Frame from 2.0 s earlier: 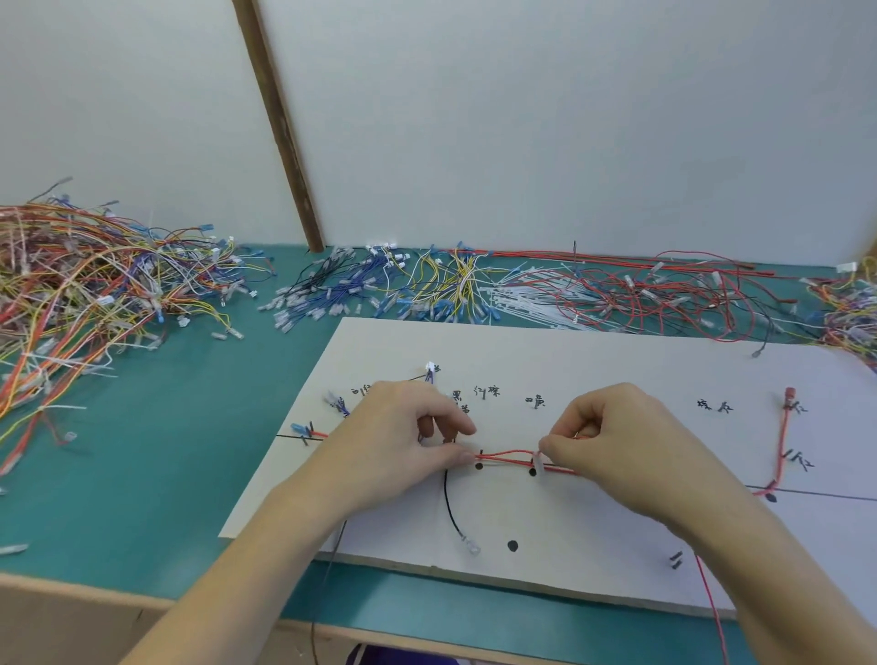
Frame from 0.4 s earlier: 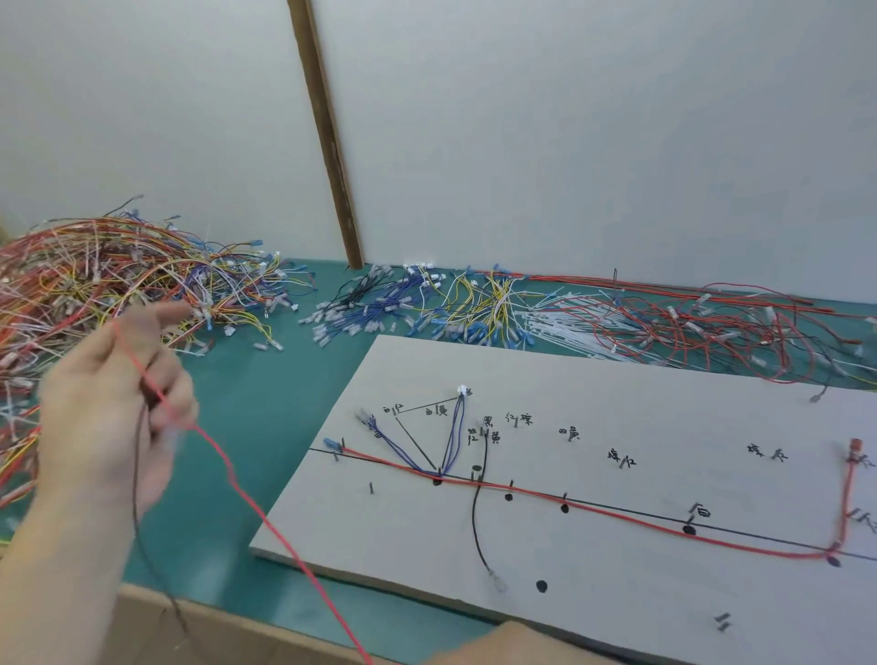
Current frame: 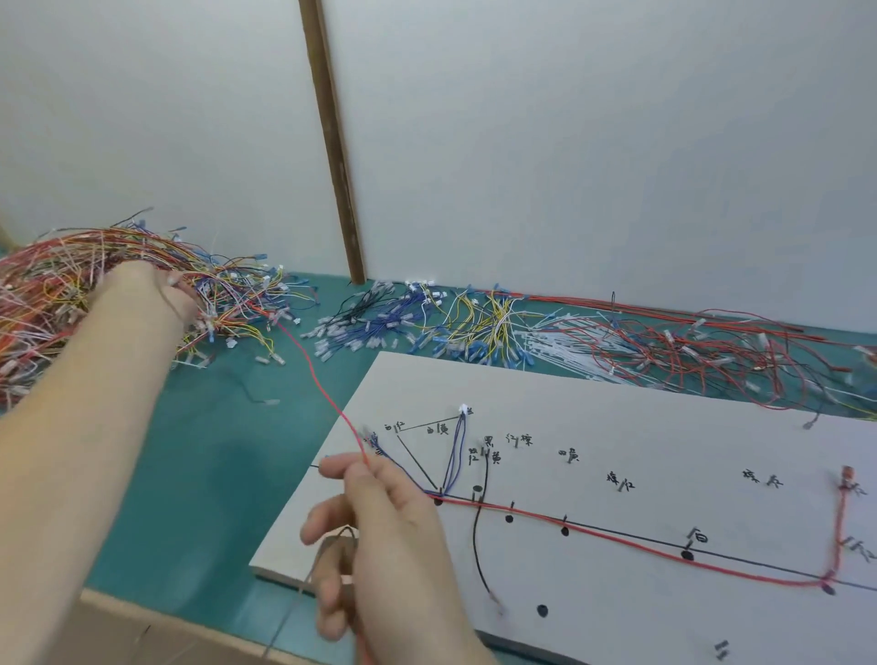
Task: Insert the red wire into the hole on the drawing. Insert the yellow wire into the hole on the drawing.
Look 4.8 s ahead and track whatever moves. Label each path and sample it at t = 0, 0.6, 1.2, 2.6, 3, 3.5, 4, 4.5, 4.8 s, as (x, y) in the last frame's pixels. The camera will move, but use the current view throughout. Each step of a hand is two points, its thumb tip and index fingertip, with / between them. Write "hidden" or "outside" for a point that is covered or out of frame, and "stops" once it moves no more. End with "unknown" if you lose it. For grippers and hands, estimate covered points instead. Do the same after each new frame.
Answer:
red wire with dark brown leads and connectors: (326, 395) (228, 418) (226, 386) stops
yellow and white wire with blue connectors: hidden hidden (491, 330) (503, 250) (530, 128) (474, 423) (444, 445) (443, 455) (441, 469)
right hand: (347, 468)/(305, 482) (284, 406)/(303, 428) (489, 340)/(506, 346) (548, 212)/(536, 216) (547, 111)/(540, 120) unknown

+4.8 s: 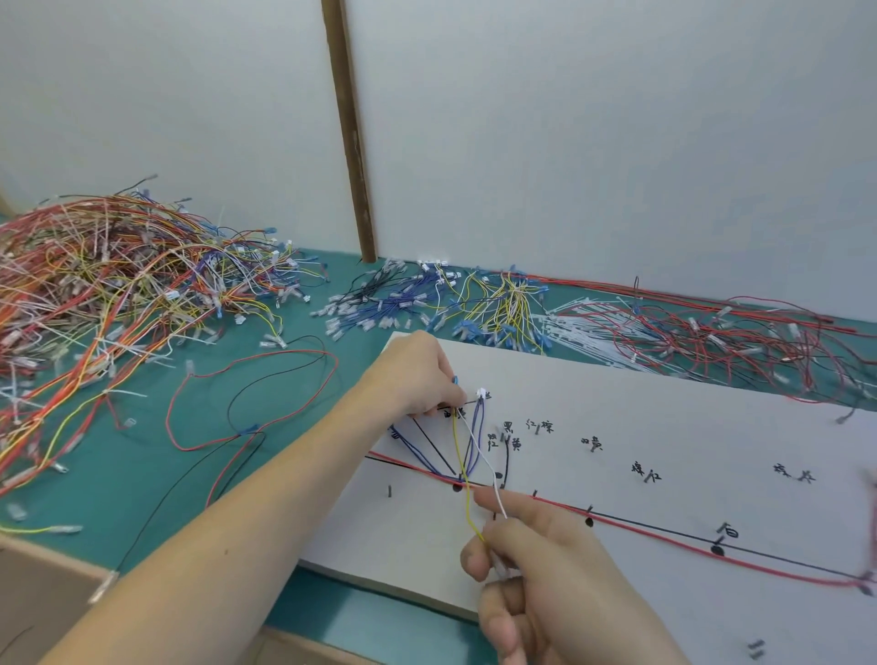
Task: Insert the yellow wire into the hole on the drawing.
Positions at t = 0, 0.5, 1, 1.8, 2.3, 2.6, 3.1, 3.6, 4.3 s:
yellow and white wire with blue connectors: (460, 455) (462, 509) (458, 527) (450, 534) (445, 521) (459, 515) (476, 490) (473, 478) (485, 490)
left hand: (461, 399)/(449, 395) (510, 455)/(483, 455) (506, 498)/(470, 447) (486, 506)/(472, 472) (449, 477)/(464, 470) (447, 470)/(466, 473) (434, 468)/(475, 469) (444, 467)/(489, 470) (440, 474)/(491, 474)
right hand: (483, 534)/(466, 494) (471, 535)/(445, 524) (447, 566)/(413, 573) (437, 570)/(416, 558) (437, 598)/(441, 539) (480, 582)/(453, 532) (572, 509)/(547, 521) (553, 433)/(548, 438) (542, 449)/(536, 455)

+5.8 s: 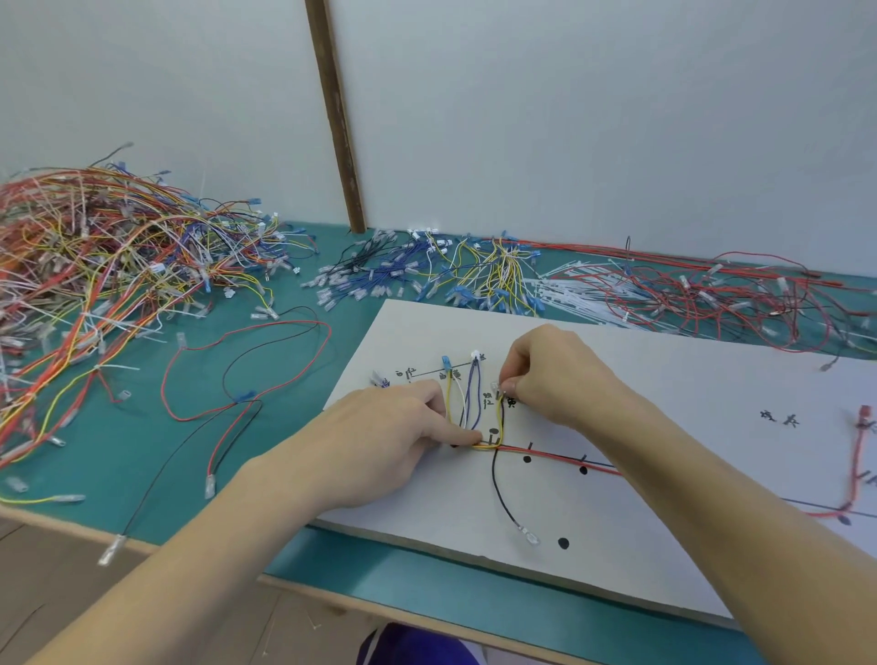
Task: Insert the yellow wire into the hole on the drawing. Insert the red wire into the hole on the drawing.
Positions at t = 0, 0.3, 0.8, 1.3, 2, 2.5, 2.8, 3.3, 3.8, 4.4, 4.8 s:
red wire with dark brown leads and connectors: (230, 335) (230, 335) (230, 335) (230, 335) (230, 335) (230, 335) (230, 335) (230, 335) (230, 335) (230, 335) (261, 346)
yellow and white wire with blue connectors: (474, 444) (461, 441) (430, 406) (423, 382) (433, 382) (431, 393) (437, 398) (441, 423) (416, 416) stops
left hand: (437, 428)/(487, 432) (436, 432)/(450, 418) (402, 401)/(407, 394) (366, 380)/(387, 367) (376, 371)/(392, 378) (371, 377)/(391, 388) (369, 383)/(388, 392) (367, 379)/(394, 391) (397, 384)/(388, 390) (244, 395)/(227, 381) (175, 339)/(173, 340)
right hand: (507, 388)/(506, 390) (512, 368)/(492, 374) (447, 428)/(444, 434) (441, 423)/(416, 418) (435, 429)/(413, 424) (433, 430)/(440, 446) (431, 429)/(436, 441) (499, 392)/(473, 392) (467, 443)/(443, 445) (404, 452)/(379, 452) (453, 467)/(422, 468)

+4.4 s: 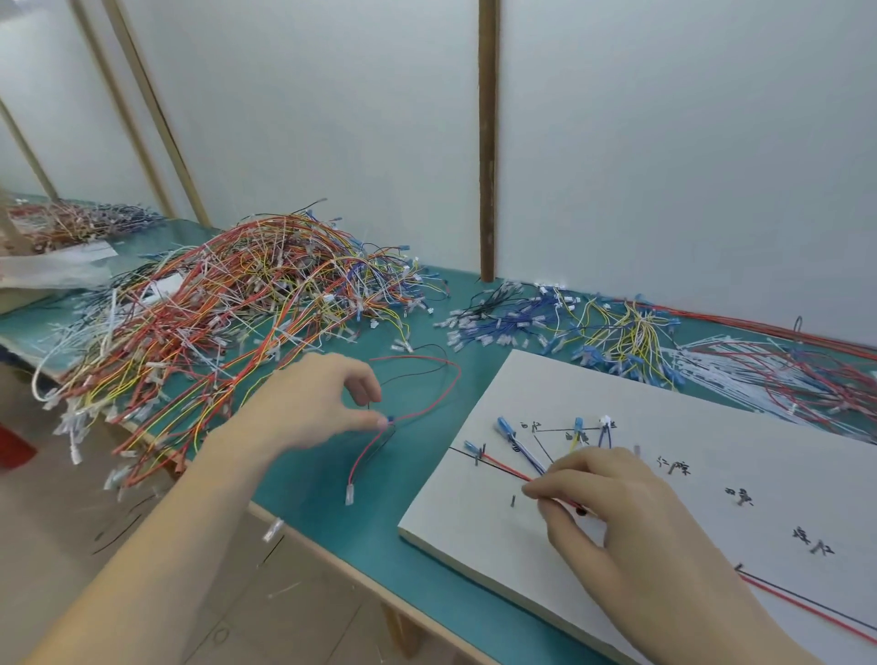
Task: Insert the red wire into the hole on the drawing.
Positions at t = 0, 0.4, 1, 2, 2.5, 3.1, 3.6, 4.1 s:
red wire with dark brown leads and connectors: (404, 358) (418, 380) (645, 564) (572, 535) (611, 505) (587, 509) (629, 574) (760, 626)
left hand: (388, 419)/(375, 403) (353, 363)/(351, 363) (595, 530)/(598, 507) (518, 459)/(516, 465) (506, 481)/(514, 466) (503, 486)/(513, 486) (510, 496)/(519, 502) (515, 502)/(521, 504)
right hand: (538, 508)/(513, 503) (593, 537)/(564, 530) (566, 580)/(518, 582) (597, 543)/(588, 564) (618, 505)/(606, 518) (616, 512)/(586, 509) outside/(663, 642) outside/(859, 664)

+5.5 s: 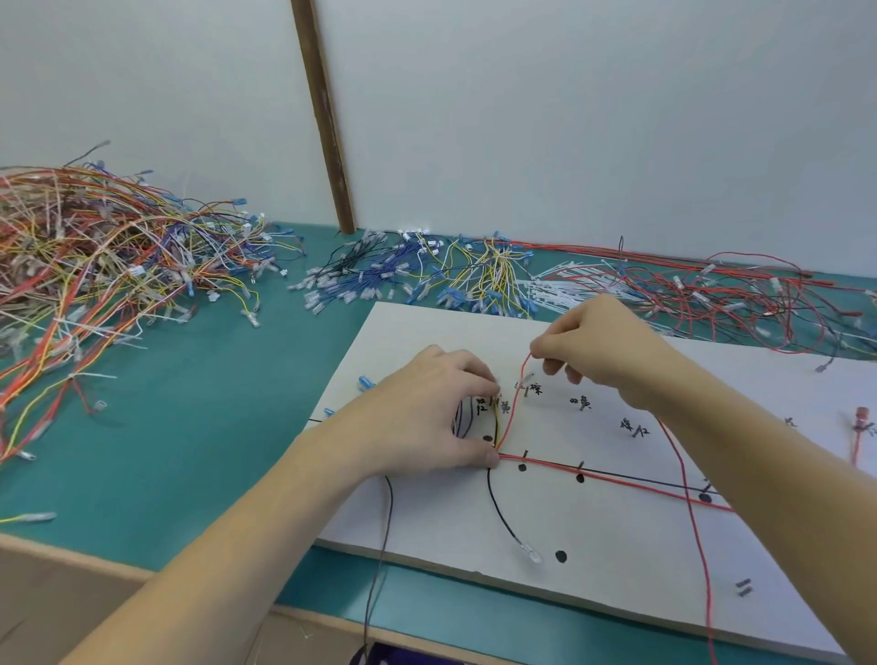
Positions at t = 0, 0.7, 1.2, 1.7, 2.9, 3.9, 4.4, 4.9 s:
red wire with dark brown leads and connectors: (528, 361) (503, 388) (502, 405) (500, 448) (510, 492) (647, 482) (677, 489) (582, 473)
left hand: (503, 456)/(503, 387) (504, 457)/(505, 378) (505, 459)/(499, 389) (444, 376)/(472, 362) (476, 430)/(505, 434) (505, 454)/(528, 456) (549, 429)/(589, 427) (848, 500)/(859, 508)
right hand: (537, 347)/(539, 361) (512, 363)/(506, 366) (478, 356)/(467, 368) (480, 413)/(476, 423) (610, 608)/(576, 605) outside outside (876, 437)/outside

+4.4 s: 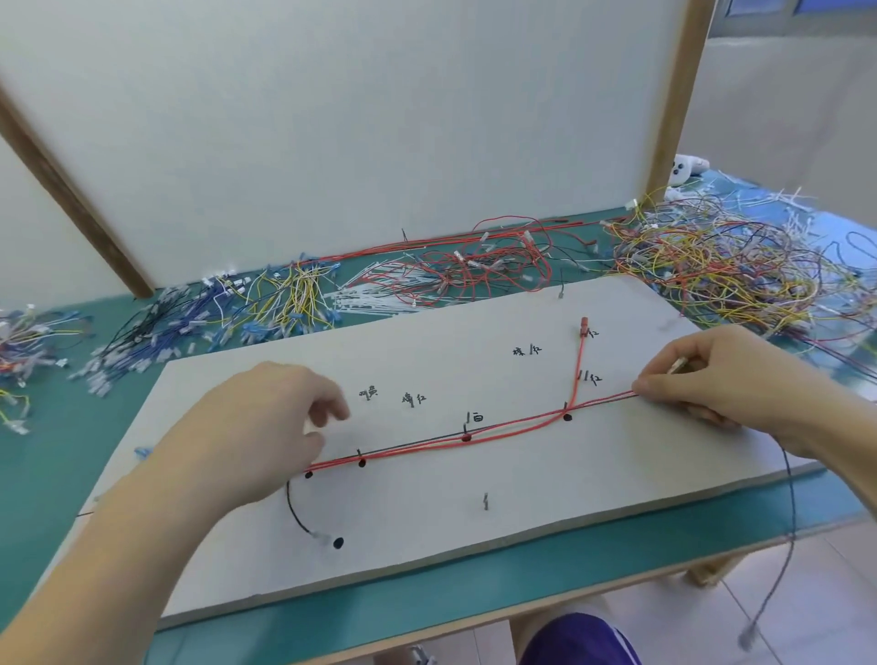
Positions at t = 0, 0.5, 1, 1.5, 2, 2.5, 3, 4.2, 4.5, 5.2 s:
red wire with dark brown leads and connectors: (438, 441) (371, 458) (381, 460) (374, 457) (366, 460) (367, 461) (373, 460) stops
left hand: (317, 432)/(350, 417) (563, 398)/(573, 401) (564, 392)/(572, 397) (578, 397)/(549, 389) (575, 420)/(555, 361) (573, 393)/(571, 392) (574, 392)/(574, 402) (579, 390)/(581, 395) stops
right hand: (632, 389)/(646, 393) (578, 340)/(586, 338) (517, 342)/(530, 345) (520, 348)/(509, 348) (588, 412)/(525, 366) (697, 433)/(689, 433) (720, 365)/(716, 375) (767, 231)/(745, 214) (747, 227)/(746, 238) (795, 157)/(791, 162)

